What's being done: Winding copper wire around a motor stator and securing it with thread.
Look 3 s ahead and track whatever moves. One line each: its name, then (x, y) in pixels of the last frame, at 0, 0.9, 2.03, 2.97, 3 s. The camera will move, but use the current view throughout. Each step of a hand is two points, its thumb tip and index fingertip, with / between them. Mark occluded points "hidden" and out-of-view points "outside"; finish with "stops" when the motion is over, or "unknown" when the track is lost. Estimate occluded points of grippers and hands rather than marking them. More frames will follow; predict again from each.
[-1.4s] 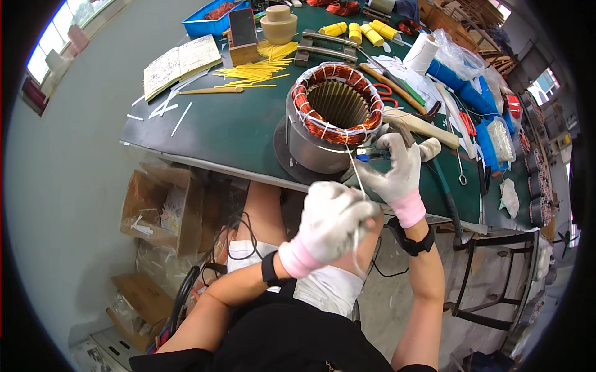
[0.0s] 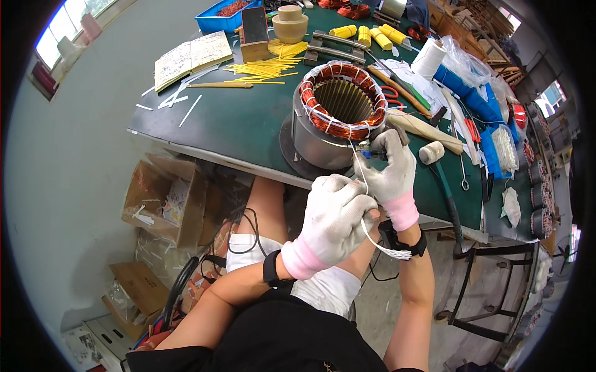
motor stator with copper windings: (337, 117) (337, 117) (347, 111) (337, 117) (338, 118)
small thread snips: (374, 154) (370, 149) (364, 159) (392, 145) (392, 145)
left hand: (375, 209)/(370, 209) (230, 159)/(214, 117) (351, 154)/(343, 116) (317, 69)/(314, 66) (321, 67)/(322, 65)
right hand: (358, 156)/(377, 150) (361, 152)/(379, 148) (364, 153)/(379, 151) (372, 70)/(364, 80) (372, 70)/(364, 80)

